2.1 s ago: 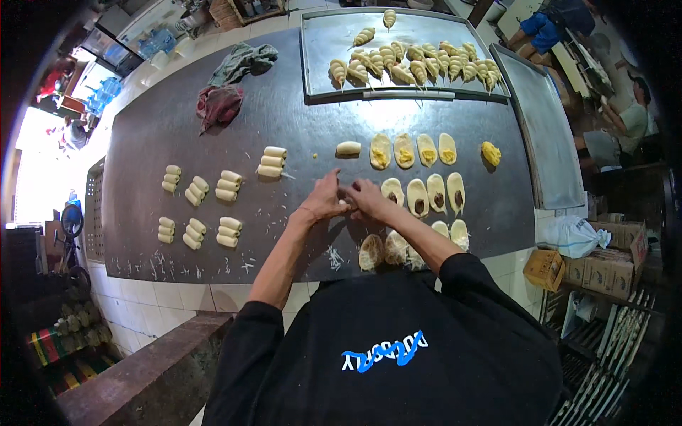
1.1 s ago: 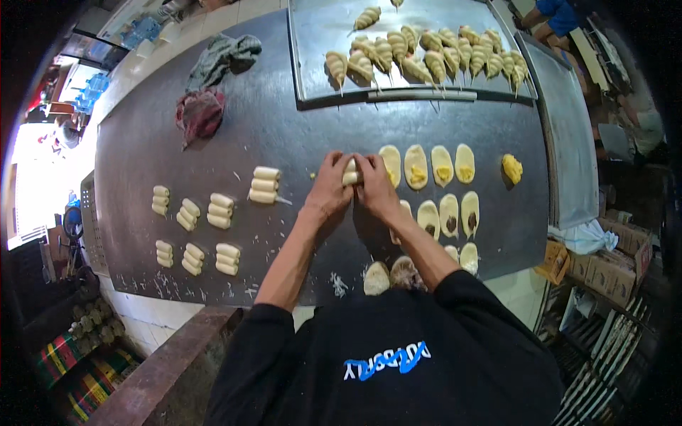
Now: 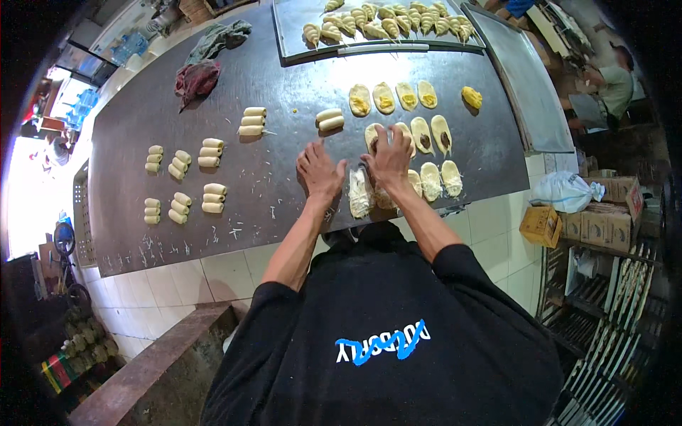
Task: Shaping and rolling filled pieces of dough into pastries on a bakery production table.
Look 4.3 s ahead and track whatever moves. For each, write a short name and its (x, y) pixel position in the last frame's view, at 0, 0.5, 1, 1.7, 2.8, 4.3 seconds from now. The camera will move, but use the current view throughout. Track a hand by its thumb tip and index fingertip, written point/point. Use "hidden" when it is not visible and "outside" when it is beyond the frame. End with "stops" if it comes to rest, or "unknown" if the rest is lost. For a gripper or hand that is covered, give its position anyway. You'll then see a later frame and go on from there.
cheese-filled dough piece: (359, 194) (361, 189) (363, 191) (362, 181) (349, 183) (249, 199)
left hand: (344, 166)/(323, 143) (362, 210)/(359, 204) (359, 197)/(349, 194) (351, 170)/(349, 167) (343, 191)/(333, 158) (298, 133)/(293, 131)
right hand: (364, 162)/(380, 132) (372, 210)/(371, 204) (375, 194)/(377, 187) (369, 182)/(366, 175) (361, 181)/(355, 154) (347, 130)/(347, 124)

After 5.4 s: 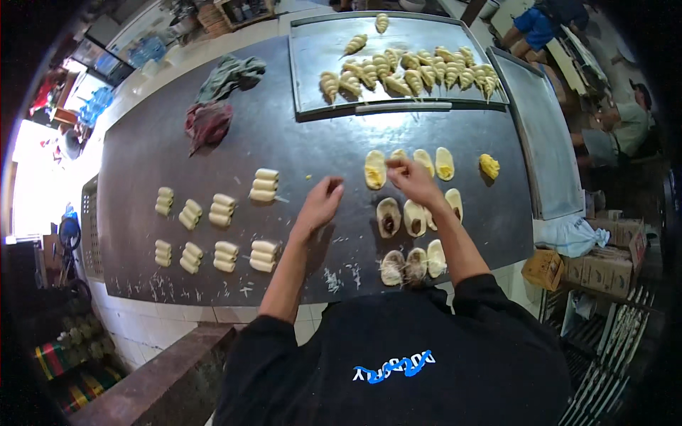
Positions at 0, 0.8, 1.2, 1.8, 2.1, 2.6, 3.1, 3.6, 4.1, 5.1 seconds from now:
yellow-filled dough piece: (375, 169) (375, 169) (370, 166) (373, 164) (371, 169) (371, 156) (368, 149) (360, 177) (369, 163) (369, 163)
left hand: (339, 190)/(334, 179) (356, 180)/(352, 173) (368, 174)/(368, 170) (368, 186)/(368, 179) (370, 184)/(361, 177) (361, 143)/(358, 141) (326, 157)/(325, 156) (351, 188)/(341, 171) (369, 205)/(344, 176) (369, 228)/(369, 224)
right hand: (383, 177)/(385, 167) (379, 181)/(380, 178) (376, 174)/(373, 168) (377, 188)/(376, 180) (378, 184)/(381, 178) (377, 150)/(379, 146) (368, 149)/(368, 141) (368, 181)/(372, 160) (391, 200)/(407, 168) (393, 237)/(400, 232)

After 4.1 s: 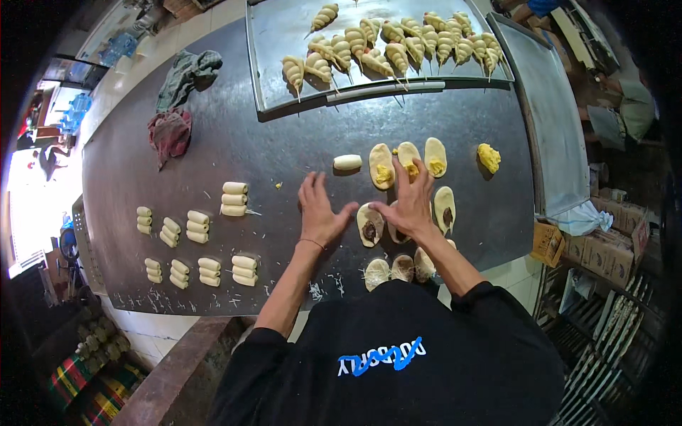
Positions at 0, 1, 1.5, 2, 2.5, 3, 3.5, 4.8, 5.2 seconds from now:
yellow-filled dough piece: (347, 163) (347, 163) (347, 163) (347, 163) (347, 163) (347, 163) (347, 163) (347, 193) (347, 198)
chocolate-filled dough piece: (370, 225) (370, 225) (370, 220) (371, 225) (369, 213) (362, 198) (344, 229) (348, 204) (348, 210)
left hand: (352, 203)/(322, 173) (354, 227)/(353, 223) (356, 219)/(356, 214) (365, 229)/(359, 228) (361, 210)/(357, 207) (348, 167)/(347, 162) (344, 232)/(341, 194) (344, 209)/(345, 181) (369, 253)/(330, 214)
right hand: (376, 199)/(393, 162) (380, 236)/(388, 231) (379, 228)/(384, 223) (385, 234)/(389, 228) (380, 215)/(380, 208) (372, 186)/(369, 177) (352, 230)/(341, 201) (358, 200)/(352, 178) (383, 245)/(414, 207)

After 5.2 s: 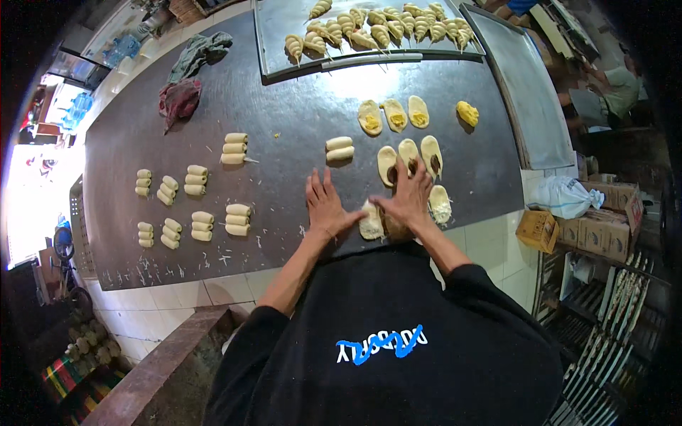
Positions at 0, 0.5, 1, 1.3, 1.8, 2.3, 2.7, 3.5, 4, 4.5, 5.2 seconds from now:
yellow-filled dough piece: (339, 143) (339, 143) (339, 143) (339, 143) (339, 143) (339, 143) (339, 143) (321, 154) (335, 156) (326, 151) (283, 190)
chocolate-filled dough piece: (340, 153) (340, 153) (340, 153) (340, 153) (340, 153) (340, 153) (340, 153) (320, 167) (333, 166) (325, 161) (279, 200)
cheese-filled dough piece: (371, 220) (371, 215) (369, 207) (371, 203) (360, 192) (353, 197) (352, 201) (319, 180) (330, 176) (323, 171) (276, 211)
left hand: (361, 209)/(323, 168) (350, 199)/(335, 182) (362, 210)/(352, 210) (363, 206)/(359, 198) (330, 163)/(327, 158) (351, 207)/(350, 175) (345, 206)/(329, 174) (316, 175)/(307, 179) (310, 155)/(300, 163) (318, 168)/(325, 175) (318, 171)/(313, 170)
right hand: (375, 197)/(401, 157) (377, 192)/(384, 173) (377, 204)/(385, 205) (378, 214)/(377, 207) (370, 187)/(367, 180) (358, 197)/(350, 180) (363, 201)/(360, 176) (322, 150)/(321, 153) (358, 145)/(358, 139) (332, 144)/(336, 142) (377, 165)/(373, 160)

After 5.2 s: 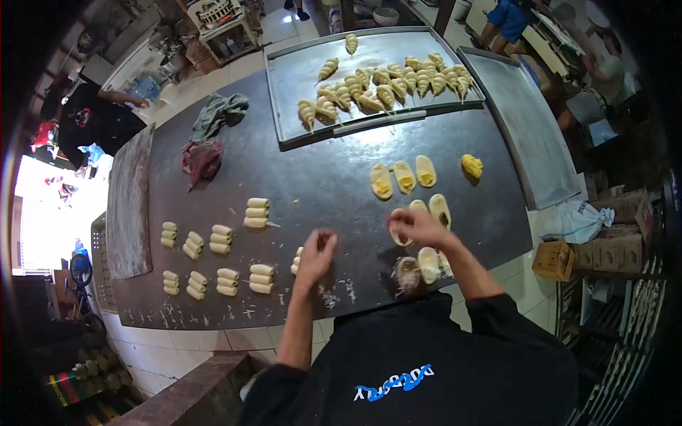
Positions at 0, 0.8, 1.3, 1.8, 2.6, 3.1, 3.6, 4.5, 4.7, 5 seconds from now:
yellow-filled dough piece: (380, 181) (375, 189) (375, 184) (377, 177) (370, 165) (366, 163) (361, 182) stops
left hand: (335, 236)/(330, 234) (367, 185)/(342, 157) (357, 168)/(336, 148) (377, 199)/(375, 194) (353, 150)/(351, 149) (342, 186)/(339, 185) (387, 222)/(346, 198) (402, 258)/(397, 254) (396, 245)/(391, 244) (383, 228)/(379, 225)
right hand: (389, 229)/(385, 223) (383, 177)/(383, 171) (369, 158)/(378, 145) (389, 198)/(386, 193) (374, 156)/(375, 151) (364, 170)/(364, 161) (400, 210)/(417, 167) (408, 258)/(413, 253) (407, 237)/(414, 234) (405, 234)/(406, 223)

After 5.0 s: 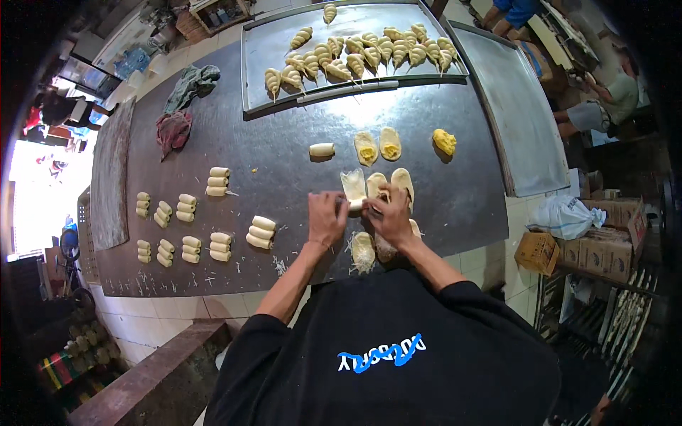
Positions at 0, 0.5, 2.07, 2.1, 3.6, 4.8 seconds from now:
yellow-filled dough piece: (322, 150) (322, 150) (324, 154) (324, 153) (331, 184) (331, 174)
chocolate-filled dough piece: (355, 197) (354, 179) (324, 163) (324, 161) (334, 192) (334, 184)
left hand: (344, 199)/(340, 195) (348, 172)/(348, 168) (321, 171)/(317, 141) (321, 170)/(319, 143) (334, 201)/(329, 177) (361, 265)/(359, 257)
right hand: (367, 206)/(368, 196) (362, 183)/(361, 174) (337, 166)/(339, 143) (335, 166)/(336, 144) (344, 197)/(334, 173) (375, 267)/(370, 260)

